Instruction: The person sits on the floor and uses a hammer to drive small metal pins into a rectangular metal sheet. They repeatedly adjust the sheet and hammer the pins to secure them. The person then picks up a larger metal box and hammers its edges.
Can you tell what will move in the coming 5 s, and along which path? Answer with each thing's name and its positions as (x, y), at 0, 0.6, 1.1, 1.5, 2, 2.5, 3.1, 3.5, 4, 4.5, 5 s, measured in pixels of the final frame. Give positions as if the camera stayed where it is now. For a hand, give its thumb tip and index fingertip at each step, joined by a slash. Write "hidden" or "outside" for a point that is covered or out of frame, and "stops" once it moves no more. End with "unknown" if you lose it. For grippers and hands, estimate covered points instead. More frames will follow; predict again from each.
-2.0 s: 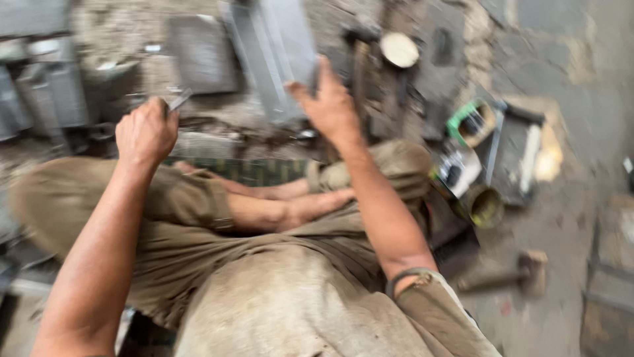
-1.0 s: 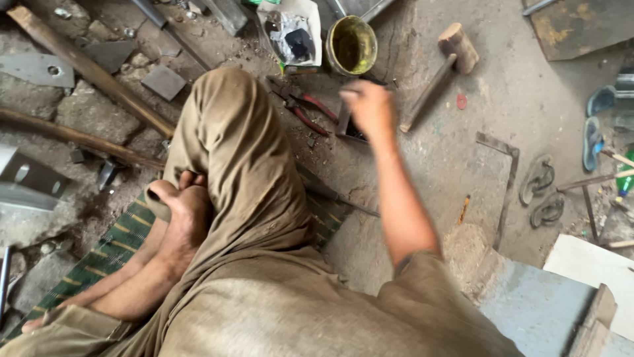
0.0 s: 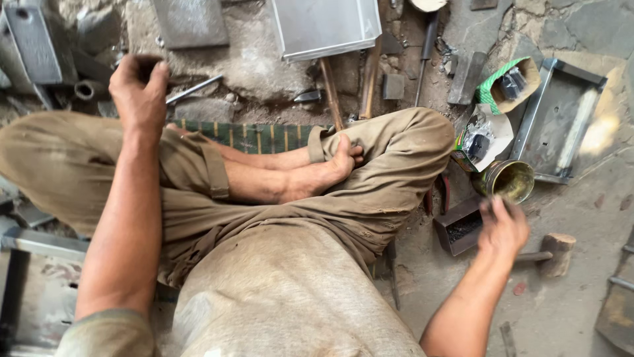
folded sheet metal box: (325, 25) (325, 25) (325, 25) (325, 25) (325, 25) (327, 11) (271, 10) (272, 11) (265, 20) (258, 8) (256, 11)
right hand: (495, 195)/(501, 191) (309, 78)/(306, 73) (483, 221)/(490, 217) (486, 204)/(490, 201) (297, 77)/(289, 69) (367, 39)/(363, 52) (287, 57)/(329, 31) (292, 54)/(329, 17) (282, 87)/(316, 56) (282, 98)/(315, 62) (279, 98)/(311, 64)

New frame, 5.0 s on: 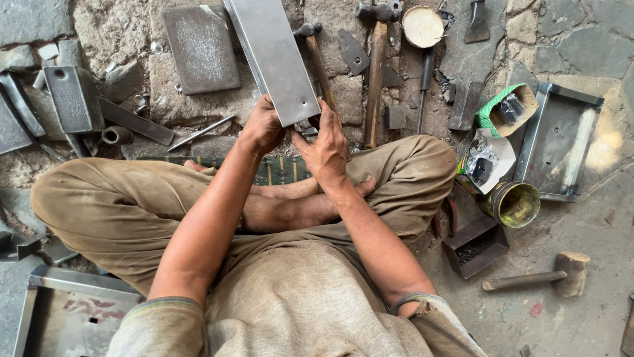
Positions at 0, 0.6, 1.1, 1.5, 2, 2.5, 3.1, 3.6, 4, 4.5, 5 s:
folded sheet metal box: (272, 60) (276, 61) (275, 63) (276, 63) (275, 58) (271, 37) (275, 45) (266, 38) (277, 29) (278, 58) (282, 46)
small wooden-handled hammer: (318, 66) (318, 66) (318, 66) (318, 66) (318, 66) (318, 66) (318, 66) (318, 66) (318, 66) (328, 93) (428, 114)
steel block with a hole: (72, 99) (72, 99) (72, 99) (72, 99) (72, 99) (72, 99) (70, 89) (248, 92) (291, 105) hidden hidden
left hand: (300, 108)/(301, 99) (301, 109)/(302, 101) (301, 108)/(302, 101) (301, 107)/(303, 100) (279, 106)/(293, 99) (303, 104)/(309, 102) (115, 81)/(37, 76) (213, 64)/(246, 62) (292, 66)/(288, 70) (294, 42)/(298, 50) (305, 32)/(307, 39)
right hand: (291, 131)/(321, 100) (292, 131)/(322, 100) (291, 131)/(322, 100) (292, 131)/(321, 99) (290, 129)/(321, 96) (312, 100)/(315, 91) (315, 99)/(319, 90) (302, 106)/(304, 95) (309, 99)/(310, 87) (316, 104)/(326, 89) (409, 167)/(429, 129)

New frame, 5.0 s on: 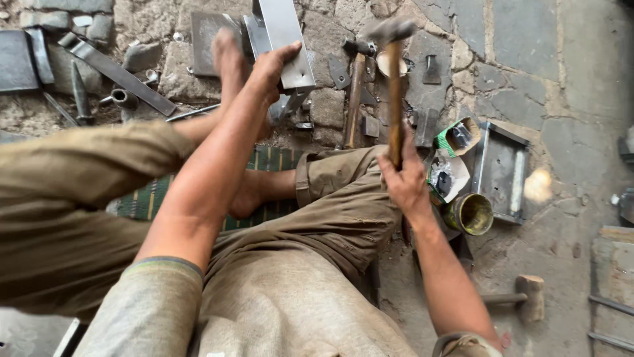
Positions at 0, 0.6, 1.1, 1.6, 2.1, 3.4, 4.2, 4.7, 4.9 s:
folded sheet metal box: (282, 45) (283, 55) (290, 65) (293, 52) (291, 49) (292, 61) (285, 69) (291, 61) (286, 53)
small wooden-handled hammer: (394, 91) (320, 117) (355, 116) (332, 115) (395, 97) (355, 134) (330, 142) stops
steel block with a hole: hidden hidden hidden hidden hidden hidden (179, 40) (161, 42) (161, 42)
left hand: (301, 42)/(301, 53) (292, 57)/(289, 57) (295, 61)/(287, 54) (305, 61)/(268, 29) (308, 60)/(264, 24) (296, 55)/(288, 50) (195, 38)/(157, 18) (279, 23)/(276, 24) (279, 18)/(275, 18)
right hand: (380, 154)/(396, 122) (347, 173)/(351, 139) (360, 172)/(369, 144) (360, 173)/(365, 158) (396, 176)/(389, 170) (363, 161)/(366, 145) (278, 114)/(283, 115) (304, 98)/(301, 91) (297, 94)/(290, 76)

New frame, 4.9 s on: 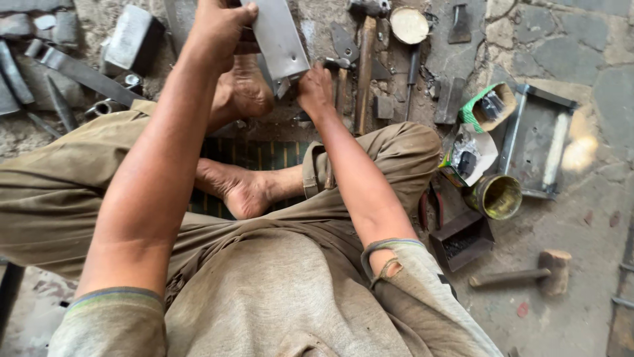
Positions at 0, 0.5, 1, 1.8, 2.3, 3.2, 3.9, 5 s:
folded sheet metal box: (277, 36) (276, 64) (282, 75) (280, 85) (283, 102) (281, 89) (284, 86) (278, 90)
left hand: outside (267, 52)/(261, 27) (265, 89)/(244, 61) (236, 37)/(241, 31) (268, 42)/(269, 35) (251, 31)/(265, 28) (229, 23)/(219, 17) (155, 17)/(127, 25)
right hand: (298, 75)/(288, 56) (333, 87)/(331, 77) (333, 85)/(331, 77) (315, 99)/(308, 89) (337, 125)/(330, 120) (311, 107)/(309, 98) (277, 11)/(282, 3) (274, 8)/(277, 2)

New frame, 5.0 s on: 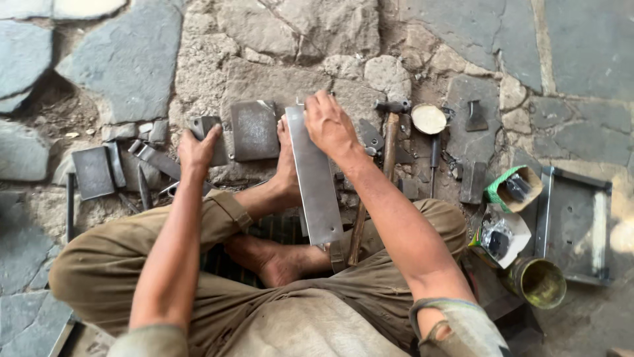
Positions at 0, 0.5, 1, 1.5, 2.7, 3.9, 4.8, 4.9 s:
folded sheet metal box: (314, 177) (318, 175) (320, 171) (328, 172) (328, 173) (331, 171) (319, 164) (320, 164)
small wooden-handled hammer: (359, 220) (359, 220) (367, 197) (376, 133) (510, 222) (616, 282) (364, 163) (364, 163)
steel block with a hole: (208, 139) hidden hidden hidden hidden hidden (224, 124) (219, 126)
left hand: (222, 120)/(200, 124) (299, 113)/(315, 112) (314, 123)/(303, 117) (316, 134)/(323, 123) (315, 134)/(323, 123) (319, 131)/(325, 118) (249, 112)/(213, 115) (242, 116)/(202, 112)
right hand: (313, 111)/(316, 107) (314, 110)/(314, 105) (357, 207)/(376, 193) (393, 181)/(396, 172) (402, 194)/(393, 205) (413, 196)/(409, 200) (298, 150)/(342, 122) (296, 146)/(338, 119)

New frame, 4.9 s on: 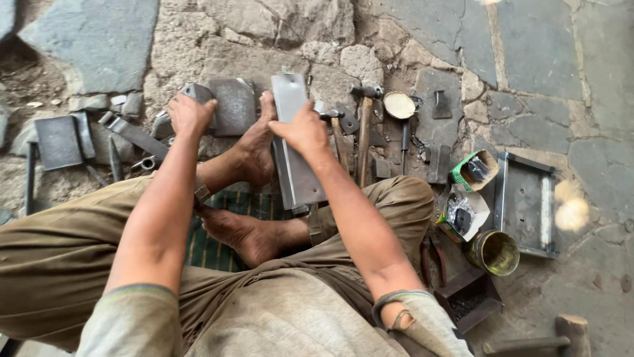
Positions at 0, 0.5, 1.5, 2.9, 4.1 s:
folded sheet metal box: (298, 142) (319, 63) (277, 97) (284, 103) (285, 106)
steel block with a hole: (197, 101) (181, 119) stops
left hand: (220, 94)/(179, 88) (246, 47)/(291, 64) (282, 114)/(280, 101) (284, 199)/(283, 187) (295, 153)/(294, 137)
right hand: (275, 124)/(315, 101) (333, 132)/(362, 89) (303, 152)/(299, 144) (294, 196)/(292, 185) (309, 214)/(309, 196)

